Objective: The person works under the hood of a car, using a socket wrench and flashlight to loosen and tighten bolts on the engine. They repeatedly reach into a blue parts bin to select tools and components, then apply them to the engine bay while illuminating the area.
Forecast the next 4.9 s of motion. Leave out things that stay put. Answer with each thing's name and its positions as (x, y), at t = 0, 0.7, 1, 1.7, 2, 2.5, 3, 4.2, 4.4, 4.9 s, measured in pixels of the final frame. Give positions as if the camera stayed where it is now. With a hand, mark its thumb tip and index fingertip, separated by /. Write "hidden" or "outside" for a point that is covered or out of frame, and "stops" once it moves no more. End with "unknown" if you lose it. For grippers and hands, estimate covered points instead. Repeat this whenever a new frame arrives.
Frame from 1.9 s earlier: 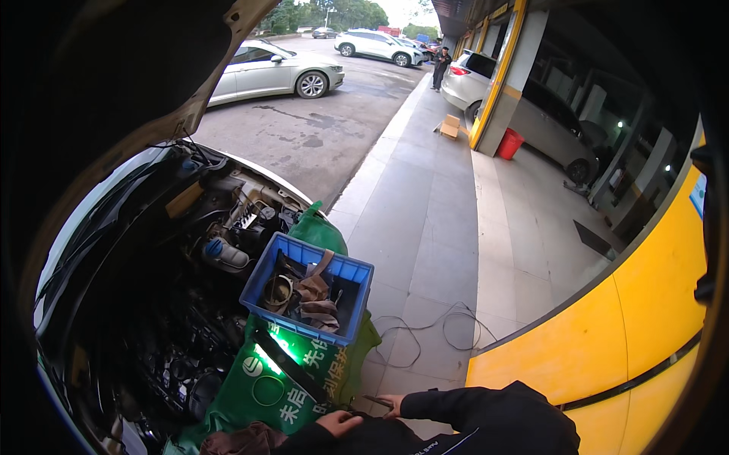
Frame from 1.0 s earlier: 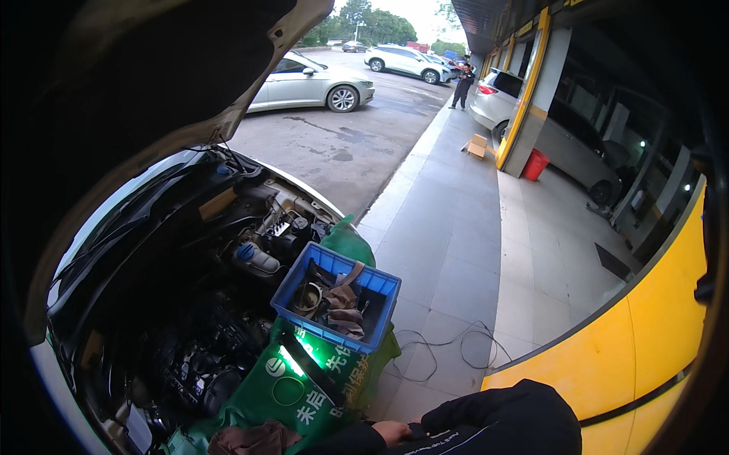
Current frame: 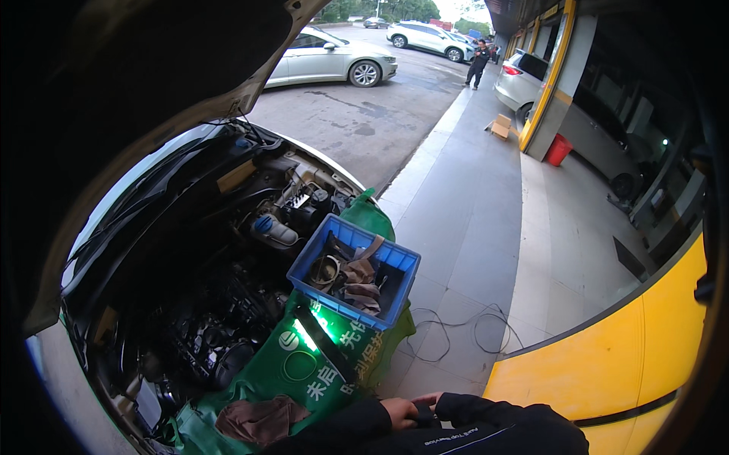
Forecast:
tan cloth with long strip: (361, 268) (361, 268) (361, 268) (365, 257) (363, 248) stops
slim black tool: hidden hidden hidden hidden hidden hidden hidden (334, 257) (334, 256) (335, 242)
left hand: (410, 426)/(411, 422) (376, 395)/(379, 390) (300, 414)/(302, 413) (302, 443)/(305, 444) (297, 434)/(300, 434) stops
right hand: (412, 412)/(413, 404) (402, 415)/(401, 411) (394, 334)/(388, 331) (371, 277)/(372, 270) (329, 277)/(340, 263) (331, 279)/(342, 259) (335, 271)/(342, 258) (328, 273)/(337, 268) (328, 274)/(338, 268) (329, 251)/(340, 253)

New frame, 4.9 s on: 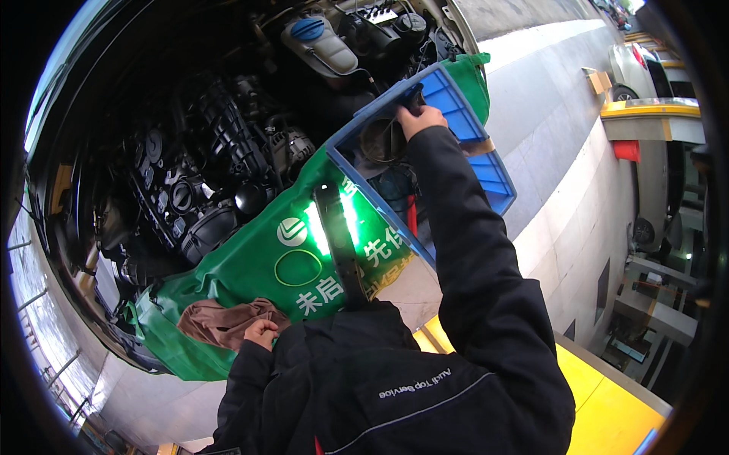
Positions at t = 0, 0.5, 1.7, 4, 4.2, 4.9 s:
black and yellow LED work light: (339, 242) (339, 242) (343, 220) (198, 60) (198, 65) (181, 71)
brown wiping rag: (230, 322) (234, 321) (194, 359) (163, 342) (156, 337) (157, 337)
slim black tool: (411, 98) (478, 114) hidden hidden hidden hidden
left hand: (270, 330)/(274, 327) (242, 331)/(224, 320) (182, 366)/(174, 363) (175, 343)/(165, 343) (176, 336)/(165, 337) (177, 349)/(168, 344)
right hand: (399, 108)/(409, 114) (465, 114)/(464, 123) (339, 265)/(361, 220) (221, 76)/(220, 50) (217, 76)/(214, 52) (188, 78)/(188, 64)

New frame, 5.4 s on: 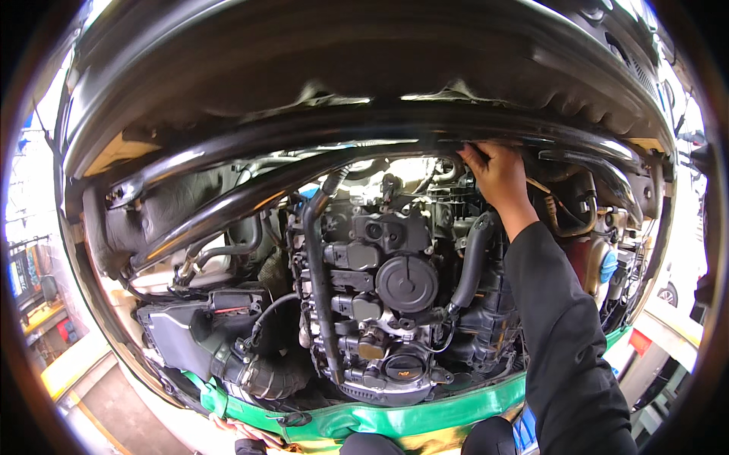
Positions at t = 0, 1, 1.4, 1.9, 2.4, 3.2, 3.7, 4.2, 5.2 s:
black and yellow LED work light: hidden hidden hidden hidden hidden (483, 151) (481, 158) (485, 165) hidden
green O-ring seal: hidden (314, 292) (344, 341) (348, 348) (351, 340) (353, 331) (360, 327) (363, 328) (368, 330)
left hand: (217, 415)/(211, 410) (248, 294)/(274, 315) (306, 340)/(309, 349) (314, 339)/(320, 348) (319, 336)/(325, 344) (321, 329)/(331, 336) (326, 329)/(335, 332) (329, 332)/(334, 334) (333, 336)/(343, 337)
right hand: (454, 149)/(465, 140) (484, 157)/(484, 145) (484, 180)/(481, 174) (380, 173)/(380, 166) (382, 190)/(382, 185) (330, 173)/(324, 166) (338, 178)/(335, 169) (337, 180)/(339, 171) (452, 199)/(453, 167)

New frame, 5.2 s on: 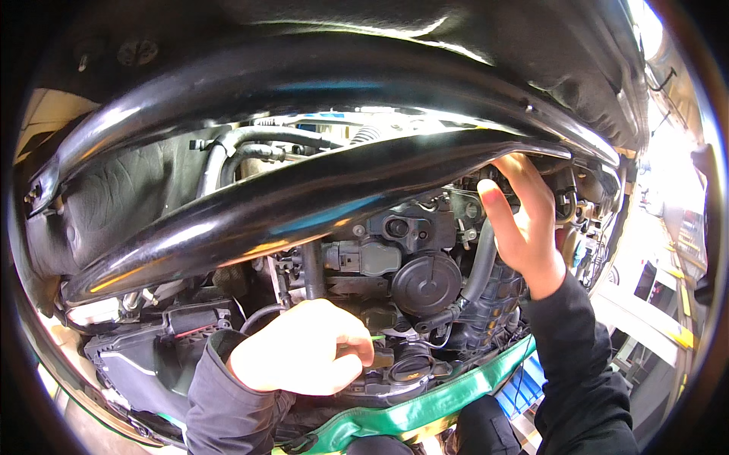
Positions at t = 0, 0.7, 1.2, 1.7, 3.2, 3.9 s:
green O-ring seal: (375, 338) (370, 334) (375, 334) (447, 391) (426, 450) hidden
brown wiping rag: hidden hidden hidden hidden outside (244, 450)
left hand: (358, 362)/(364, 357) (339, 354)/(359, 354) (346, 361)/(365, 355) (412, 429)/(434, 432) (265, 430)/(234, 437) (227, 417)/(215, 408)
right hand: (484, 193)/(486, 159) (564, 262)/(504, 229) (467, 347)/(489, 311) (453, 418)/(522, 356) outside/(424, 444) outside

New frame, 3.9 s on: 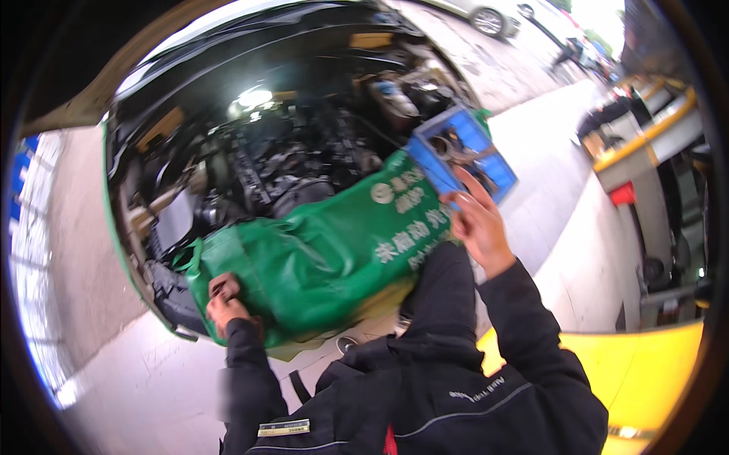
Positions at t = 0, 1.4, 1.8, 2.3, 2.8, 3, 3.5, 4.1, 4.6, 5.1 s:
brown wiping rag: (226, 290) (361, 243) (375, 241) (315, 283) (251, 312) (247, 312) (260, 297) stops
clear plastic bag: hidden hidden hidden hidden hidden hidden (473, 154) (473, 154) (469, 167) (483, 193)
left hand: (229, 300)/(221, 293) (334, 272)/(339, 261) (351, 260)/(351, 250) (284, 298)/(284, 296) (217, 312)/(205, 307) (217, 317)/(196, 306) (352, 303)/(346, 285) (444, 212)/(441, 201) (461, 188)/(461, 186) (469, 209)/(467, 211)
right hand: (462, 200)/(456, 172) (469, 193)/(466, 170) (382, 259)/(375, 253) (367, 285)/(362, 282) (402, 291)/(401, 302) (430, 278)/(430, 287) (474, 184)/(474, 177) (487, 182)/(489, 179) (487, 194)/(484, 179) (502, 181)/(501, 177)

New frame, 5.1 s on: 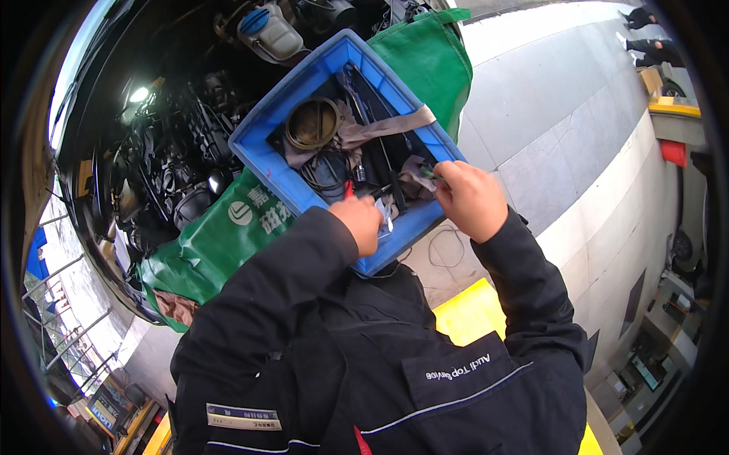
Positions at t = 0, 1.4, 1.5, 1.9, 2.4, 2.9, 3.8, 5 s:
socket extension with spline bit: (385, 214) (310, 277) (278, 289) (234, 317) (227, 311) (158, 331) (118, 350) (149, 96)
black-handled ratchet wrench: hidden hidden hidden hidden (413, 123) (431, 245) (210, 333) (160, 40)
clear plastic bag: (384, 216) (370, 223) (370, 223) (370, 223) (370, 223) (370, 223) (370, 223) hidden
left hand: (371, 227)/(374, 223) (315, 371)/(319, 362) (320, 348)/(326, 344) (272, 337)/(286, 326) (261, 330)/(270, 312) (194, 345)/(206, 322) (113, 354)/(129, 333) (135, 144)/(133, 140)
right hand: (444, 183)/(443, 176) (407, 176)/(414, 170) (384, 171)/(397, 163) (364, 117)/(375, 105) (413, 142)/(409, 113) (439, 263)/(409, 209) (171, 305)/(170, 287) (157, 63)/(155, 66)

